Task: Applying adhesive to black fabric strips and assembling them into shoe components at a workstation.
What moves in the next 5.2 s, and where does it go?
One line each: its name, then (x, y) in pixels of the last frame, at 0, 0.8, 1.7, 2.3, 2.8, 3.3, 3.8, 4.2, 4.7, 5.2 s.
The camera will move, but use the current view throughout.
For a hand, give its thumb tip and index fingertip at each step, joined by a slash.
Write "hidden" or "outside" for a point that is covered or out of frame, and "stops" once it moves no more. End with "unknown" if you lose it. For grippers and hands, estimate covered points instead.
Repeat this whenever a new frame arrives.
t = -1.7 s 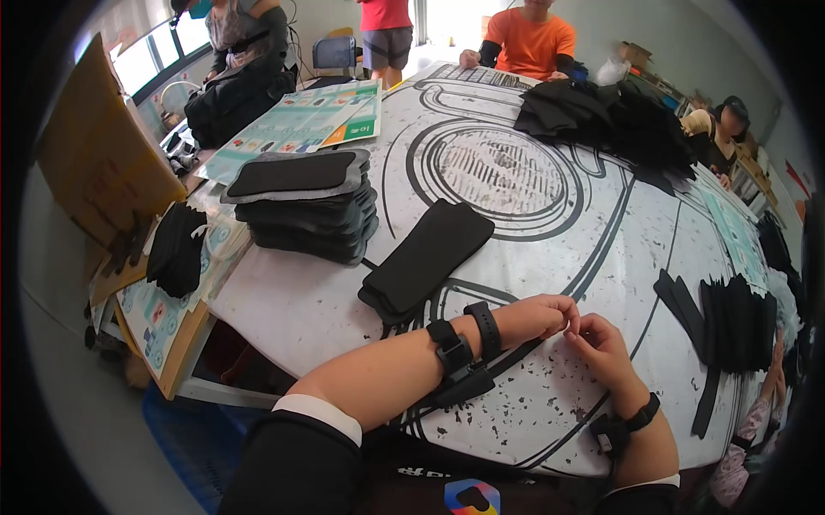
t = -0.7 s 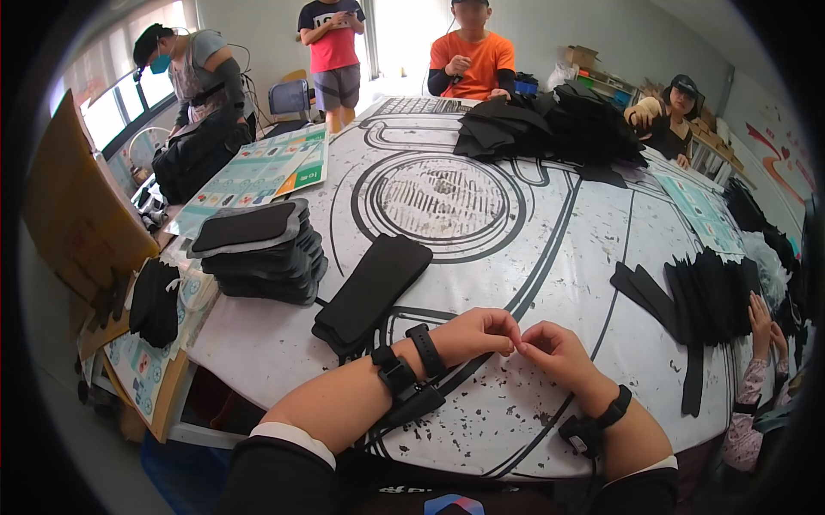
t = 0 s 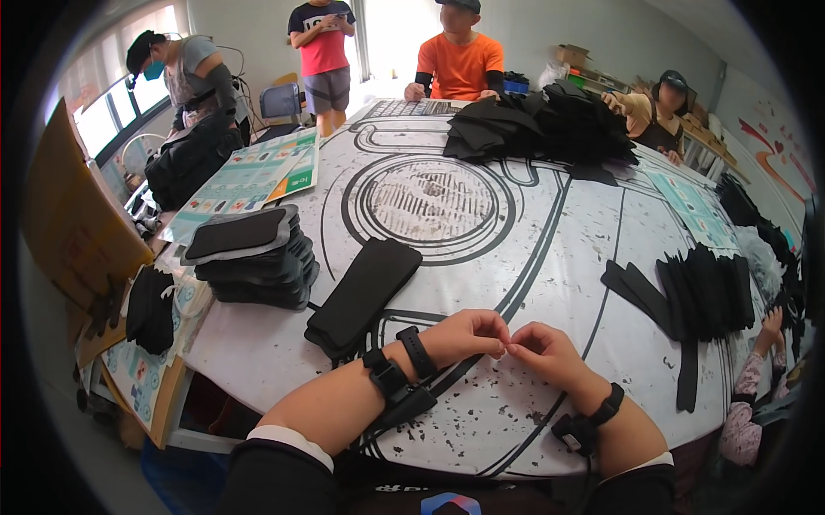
laminated teal picture poster: (693, 209) (693, 209) (693, 209) (693, 209) (693, 209) (543, 70) (570, 88) (565, 125) (378, 149) (176, 130)
left hand: (502, 347)/(505, 343) (495, 351)/(494, 346) (484, 315)/(494, 313) (483, 315)/(492, 314) (487, 317)/(495, 312) (492, 320)/(499, 314) (503, 322)/(512, 318) (506, 321)/(506, 289) (396, 262)/(408, 243) (141, 189)/(143, 187)
right hand: (511, 350)/(511, 347) (508, 351)/(505, 349) (514, 343)/(503, 337) (512, 345)/(502, 339) (581, 271)/(576, 257) (622, 98)/(620, 129) (600, 108)/(597, 104) (628, 203)/(624, 187) (546, 336)/(564, 278) (569, 319)/(587, 279)

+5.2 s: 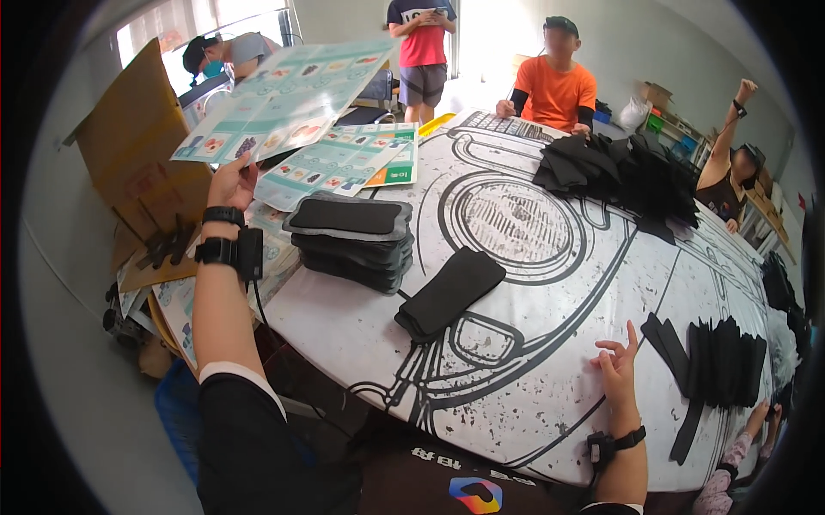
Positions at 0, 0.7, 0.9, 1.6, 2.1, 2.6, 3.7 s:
laminated teal picture poster: (286, 100) (345, 159) stops
left hand: (247, 149)/(247, 147) (254, 191)/(267, 179) (453, 250)/(461, 234) (537, 326)/(540, 323) (535, 335)/(538, 328) stops
right hand: (605, 354)/(628, 324) (599, 357)/(619, 327) (598, 357)/(613, 329) (579, 356)/(571, 349) (559, 361)/(550, 356) stops

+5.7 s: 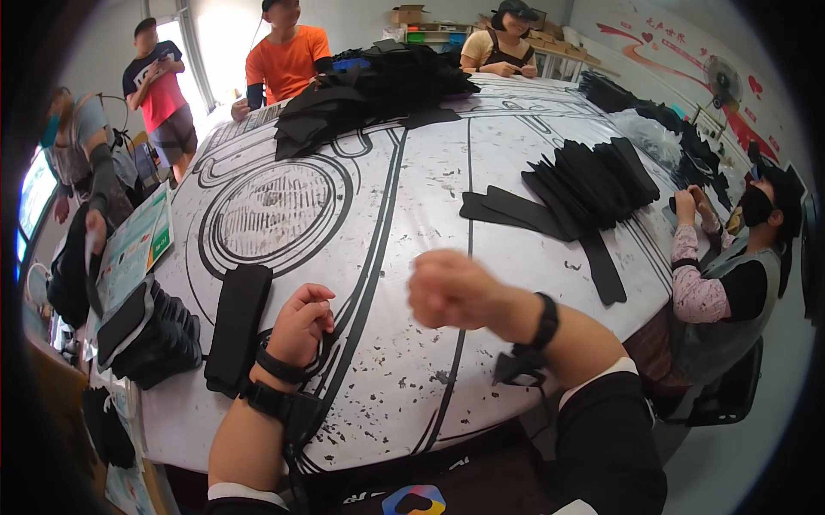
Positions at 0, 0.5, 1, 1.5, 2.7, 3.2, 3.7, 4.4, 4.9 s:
left hand: (323, 306)/(329, 297) (323, 306)/(328, 298) (323, 307)/(328, 299) (322, 306)/(328, 297) (350, 315)/(357, 304) (368, 315)/(376, 300) (372, 318)/(380, 306) (363, 328)/(372, 314) (364, 329)/(374, 315)
right hand: (439, 308)/(437, 325) (382, 296)/(387, 307) (380, 296)/(386, 307) (381, 295)/(387, 304) (383, 343)/(376, 336) (393, 306)/(393, 299) (400, 315)/(395, 307) (391, 316)/(388, 305) (395, 319)/(390, 306)

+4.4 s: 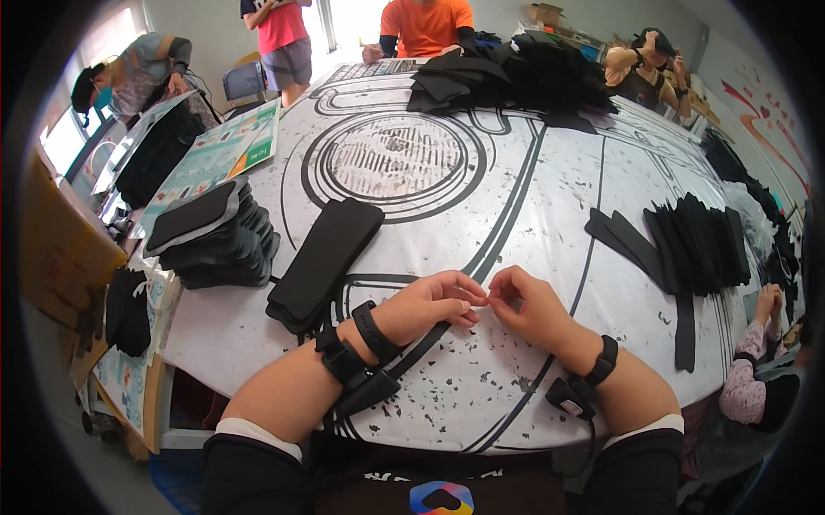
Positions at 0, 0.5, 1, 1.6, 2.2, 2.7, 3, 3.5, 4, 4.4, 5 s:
left hand: (466, 305)/(479, 294) (467, 307)/(480, 296) (468, 307)/(484, 297) (470, 311)/(488, 299) (469, 310)/(487, 294) (468, 305)/(483, 289) (468, 307)/(483, 290) (455, 304)/(471, 279) (433, 268)/(432, 249) (430, 267)/(430, 251) (446, 291)/(452, 273)
right hand: (495, 302)/(496, 290) (497, 306)/(498, 292) (498, 304)/(500, 291) (501, 304)/(503, 294) (500, 306)/(500, 294) (497, 312)/(493, 293) (496, 316)/(486, 297) (530, 352)/(518, 314) (429, 415)/(382, 389) (438, 397)/(394, 364) (483, 297)/(473, 279)

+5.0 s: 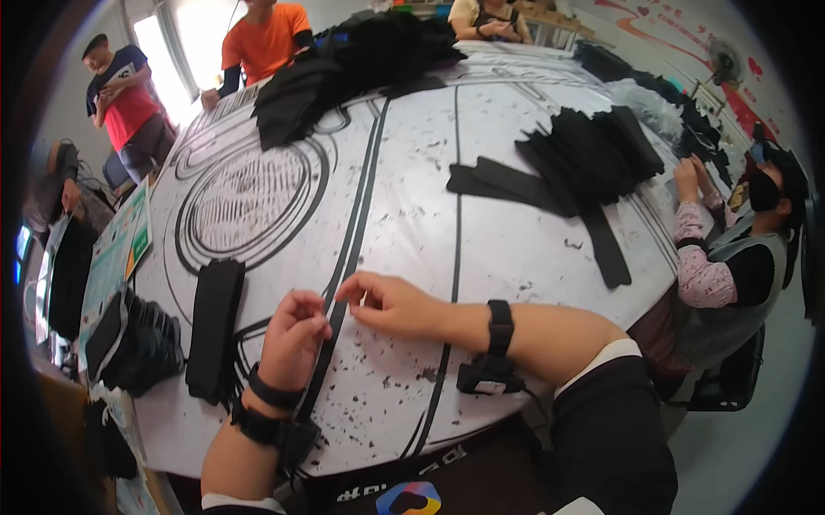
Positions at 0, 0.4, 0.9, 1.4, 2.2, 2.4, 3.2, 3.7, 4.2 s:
left hand: (320, 316)/(320, 296) (318, 323)/(322, 298) (318, 335)/(325, 294) (325, 318)/(328, 299) (337, 326)/(344, 306) (341, 328)/(347, 309) (343, 332)/(350, 316) (340, 333)/(346, 311) (339, 339)/(348, 309)
right hand: (359, 306)/(345, 292) (361, 320)/(339, 285) (364, 323)/(340, 293) (360, 310)/(351, 295) (369, 316)/(366, 310) (368, 319)/(365, 309) (385, 325)/(369, 316) (385, 319)/(372, 316) (378, 312)/(372, 312)

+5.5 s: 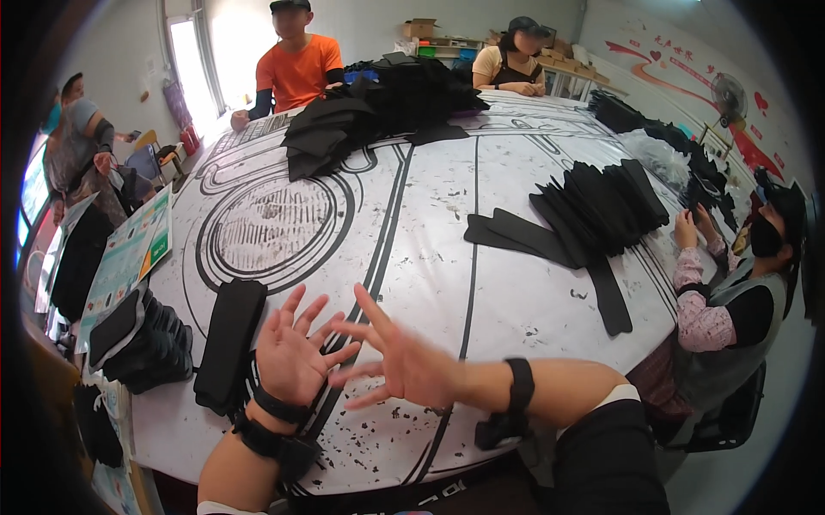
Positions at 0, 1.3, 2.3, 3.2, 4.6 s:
left hand: (295, 313)/(311, 293) (353, 356)/(359, 332) (357, 365)/(367, 330) (357, 359)/(367, 331) (374, 366)/(378, 316)
right hand: (368, 367)/(348, 320) (381, 356)/(376, 346) (397, 350)/(390, 346) (400, 353)/(390, 348) (408, 331)/(402, 327)

